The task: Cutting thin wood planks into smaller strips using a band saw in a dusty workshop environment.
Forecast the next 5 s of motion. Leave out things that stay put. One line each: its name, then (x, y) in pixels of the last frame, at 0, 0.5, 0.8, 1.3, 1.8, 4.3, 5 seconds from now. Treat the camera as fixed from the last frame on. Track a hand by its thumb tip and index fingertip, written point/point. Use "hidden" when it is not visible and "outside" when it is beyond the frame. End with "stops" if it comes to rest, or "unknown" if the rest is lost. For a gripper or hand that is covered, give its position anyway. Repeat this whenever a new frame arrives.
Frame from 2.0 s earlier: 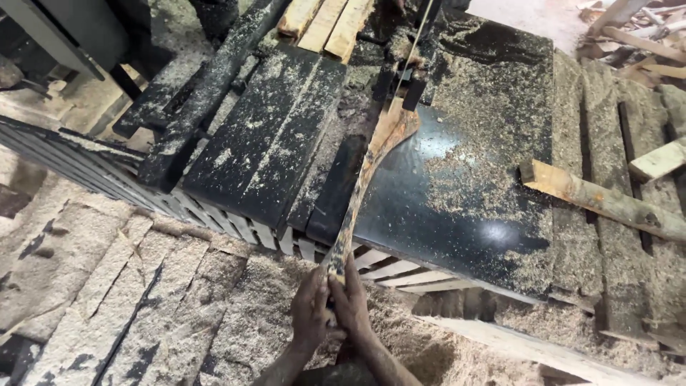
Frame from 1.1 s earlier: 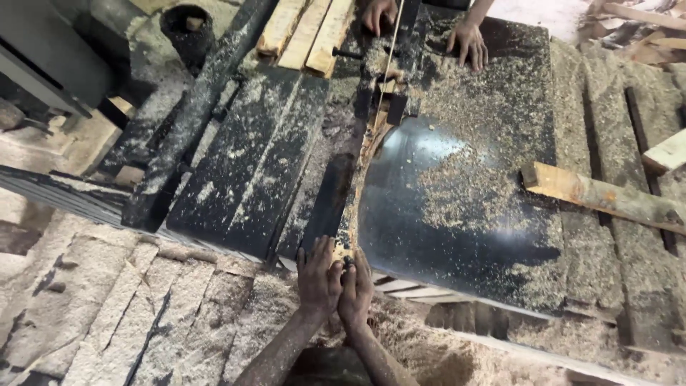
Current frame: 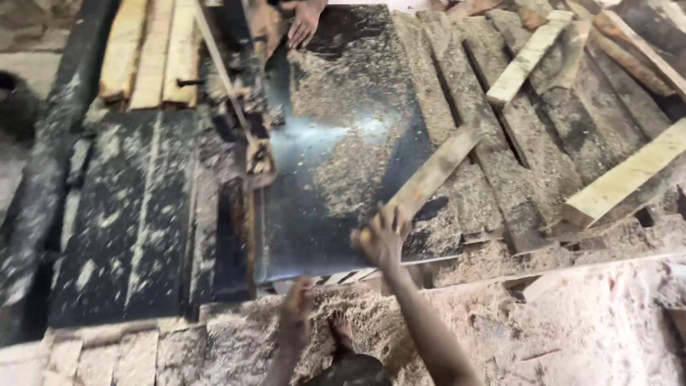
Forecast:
plank with orange end: (423, 184) (283, 285) (252, 260) (246, 208) (246, 173) hidden hidden
long plank with flared end: (630, 177) hidden hidden hidden hidden (248, 314) (257, 229)
left hand: (304, 287)/(309, 282) (304, 382)/(303, 358) (286, 366)/(254, 328) (274, 305)/(238, 268) (274, 269)/(254, 250) unknown
right hand: (353, 232)/(367, 218) outside/(295, 368) (241, 311)/(262, 264) (236, 249)/(255, 215) (262, 246)/(269, 229) outside/(272, 331) (240, 268)/(266, 227)

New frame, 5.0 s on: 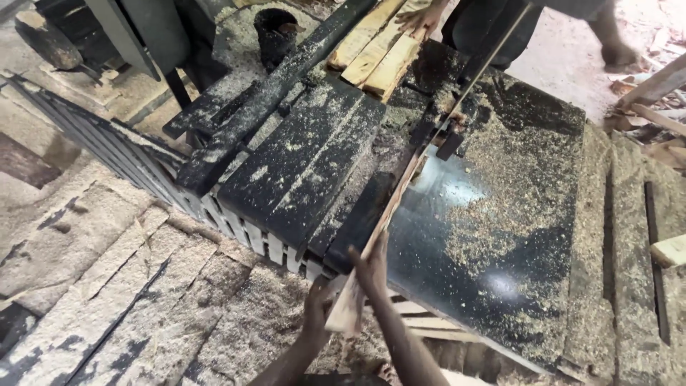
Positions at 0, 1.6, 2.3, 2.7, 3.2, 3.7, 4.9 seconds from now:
long plank with flared end: (381, 228) (427, 143) hidden hidden hidden hidden hidden
thin weathered plank: hidden outside (408, 321) (362, 272) (379, 237) (391, 216) (434, 150)
left hand: (331, 299)/(327, 283) (369, 342)/(370, 319) outside outside/(305, 368) (325, 353)/(329, 321) (353, 307)/(343, 275) (535, 307)/(522, 272)
right hand: (351, 249)/(387, 232) outside outside/(391, 356) (313, 342)/(360, 299) (341, 282)/(380, 255) (351, 256)/(386, 242) (600, 250)/(624, 266)

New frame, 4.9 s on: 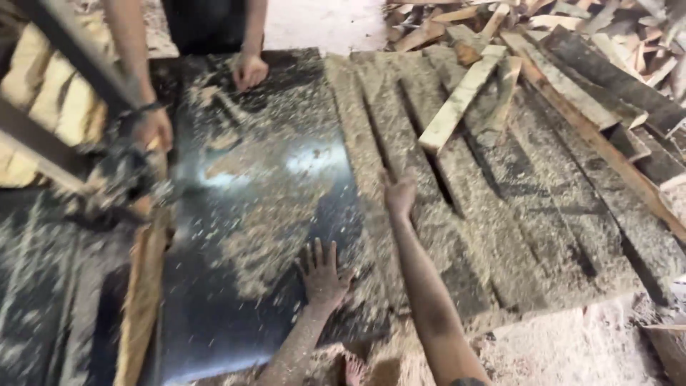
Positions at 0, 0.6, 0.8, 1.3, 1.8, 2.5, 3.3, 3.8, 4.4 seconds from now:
pale straight plank: (462, 98) (446, 96) (397, 111) (315, 300) (234, 375) (200, 324) (190, 307) (191, 268) (184, 218)
left hand: (353, 268)/(329, 242) (360, 255)/(336, 233) (357, 253)/(334, 230) outside outside outside outside outside (163, 344)/(143, 329)
right hand: (379, 172)/(408, 169) (417, 128)/(420, 128) (408, 155)/(401, 153) outside outside outside/(168, 353) outside outside/(170, 358) (156, 316)/(164, 285)

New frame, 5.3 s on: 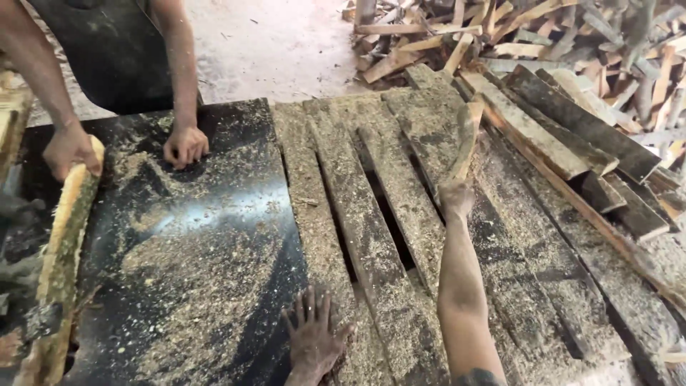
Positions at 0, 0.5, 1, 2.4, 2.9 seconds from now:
short curved wood piece: (464, 150) outside outside outside outside
left hand: (349, 324)/(322, 290) outside outside outside outside
right hand: (443, 182)/(458, 188) outside outside outside outside

